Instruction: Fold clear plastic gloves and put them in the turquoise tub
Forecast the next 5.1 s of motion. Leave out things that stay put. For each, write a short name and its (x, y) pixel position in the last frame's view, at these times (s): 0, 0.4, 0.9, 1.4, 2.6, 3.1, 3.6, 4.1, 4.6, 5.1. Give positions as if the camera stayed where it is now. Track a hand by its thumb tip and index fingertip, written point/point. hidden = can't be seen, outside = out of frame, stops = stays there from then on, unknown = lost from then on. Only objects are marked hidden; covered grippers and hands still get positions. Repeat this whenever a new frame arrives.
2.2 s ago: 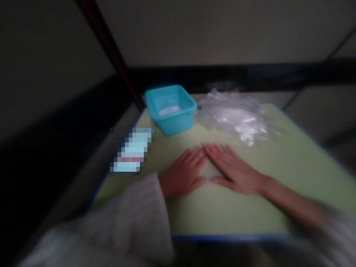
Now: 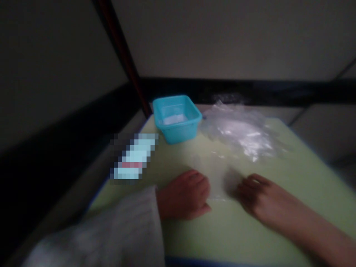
clear plastic glove: (217, 175) (218, 174) (217, 173) (216, 170) (224, 180) (217, 188) (215, 190) (211, 184) stops
left hand: (209, 209)/(203, 195) (207, 206)/(204, 192) (204, 206)/(203, 190) (202, 187)/(204, 187) (205, 178)/(202, 187) (201, 173)/(195, 179) (201, 185)/(198, 183) (193, 174)/(190, 156) (183, 151)/(177, 143) (183, 152)/(181, 147)
right hand: (241, 198)/(245, 206) (239, 201)/(243, 206) (241, 197)/(241, 201) (239, 192)/(239, 191) (245, 162)/(248, 173) (230, 164)/(233, 171) (228, 163)/(229, 159) (235, 176)/(236, 163) (236, 183)/(229, 163) (235, 199)/(223, 155)

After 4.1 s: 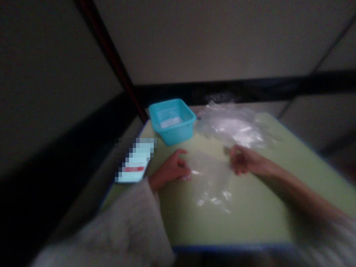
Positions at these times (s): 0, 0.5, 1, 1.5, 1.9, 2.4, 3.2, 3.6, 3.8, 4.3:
left hand: (192, 171)/(188, 155) (181, 151)/(175, 144) (181, 152)/(179, 147) (183, 154)/(181, 149) (197, 160)/(199, 161) (201, 169)/(205, 172) (191, 159)/(191, 168) (194, 163)/(196, 172) (196, 166)/(196, 174) (196, 166)/(196, 174)
right hand: (232, 169)/(232, 157) (233, 175)/(225, 157) (234, 191)/(219, 151) (233, 192)/(217, 150) (229, 176)/(218, 152) (222, 165)/(217, 159) (232, 175)/(232, 176) (239, 187)/(241, 196) (238, 189)/(245, 198) (237, 188)/(245, 197)

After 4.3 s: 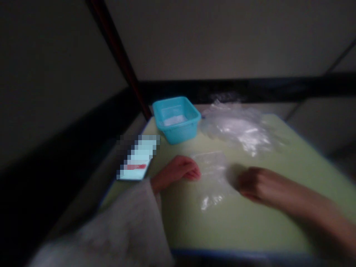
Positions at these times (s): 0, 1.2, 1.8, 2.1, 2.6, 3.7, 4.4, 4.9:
clear plastic glove: (214, 179) (212, 178) (212, 178) (212, 169) (210, 162) (207, 161) (209, 162) (210, 161)
left hand: (199, 166)/(199, 174) (198, 167)/(198, 174) (198, 167)/(199, 175) (198, 167)/(198, 174) (194, 163)/(191, 167) (189, 173)/(189, 158) (188, 171)/(189, 158) (192, 174)/(195, 156)
right hand: (240, 191)/(249, 201) (244, 189)/(241, 197) (237, 182)/(228, 181) (235, 171)/(234, 175) (227, 158)/(228, 160) (225, 156)/(224, 154) (230, 150)/(226, 151) (230, 152)/(226, 155)

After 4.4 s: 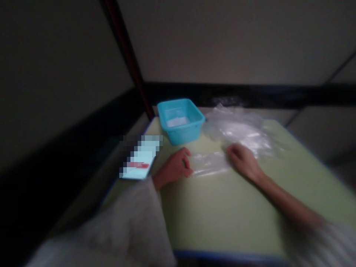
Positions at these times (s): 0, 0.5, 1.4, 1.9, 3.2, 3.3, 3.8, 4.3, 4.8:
left hand: (190, 173)/(191, 160) (193, 176)/(197, 158) (218, 202)/(227, 178) (220, 213)/(228, 179) (220, 216)/(227, 179) (220, 216)/(228, 179) (220, 216)/(227, 179) (220, 217)/(227, 180) (221, 218)/(229, 183)
right hand: (231, 153)/(228, 154) (231, 155)/(228, 158) (236, 191)/(225, 183) (236, 189)/(228, 184) (236, 187)/(231, 186) (237, 188)/(232, 187) (237, 187)/(230, 184) (236, 187)/(232, 187) (238, 186)/(233, 186)

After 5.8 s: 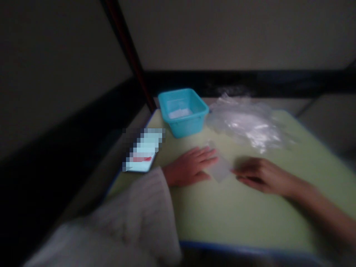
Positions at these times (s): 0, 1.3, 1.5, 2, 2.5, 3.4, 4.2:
left hand: (210, 179)/(219, 160) (215, 175)/(218, 153) (212, 168)/(215, 149) (209, 167)/(213, 150) (214, 182)/(215, 182) (201, 165)/(200, 170) (208, 181)/(212, 174)
right hand: (240, 181)/(230, 178) (239, 181)/(234, 182) (239, 181)/(232, 181) (238, 173)/(231, 172) (236, 172)/(237, 175) (232, 180)/(239, 186) (234, 174)/(231, 177)

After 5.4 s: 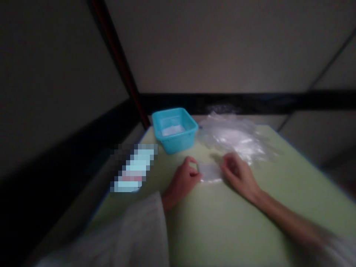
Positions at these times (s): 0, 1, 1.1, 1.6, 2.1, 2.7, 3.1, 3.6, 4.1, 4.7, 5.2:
left hand: (199, 176)/(197, 166) (203, 183)/(207, 172) (205, 189)/(210, 170) (208, 192)/(210, 171) (208, 194)/(209, 171) (204, 188)/(205, 170) (204, 183)/(209, 174) (207, 178)/(207, 182) (207, 177)/(205, 172) (206, 181)/(210, 174) (207, 180)/(208, 166)
right hand: (222, 166)/(223, 163) (205, 202)/(205, 169) (205, 203)/(205, 169) (205, 201)/(207, 169) (211, 198)/(211, 168) (219, 181)/(214, 180) (220, 175)/(214, 176) (221, 168)/(221, 163) (217, 176)/(212, 172) (216, 179)/(212, 174) (216, 180)/(211, 169)

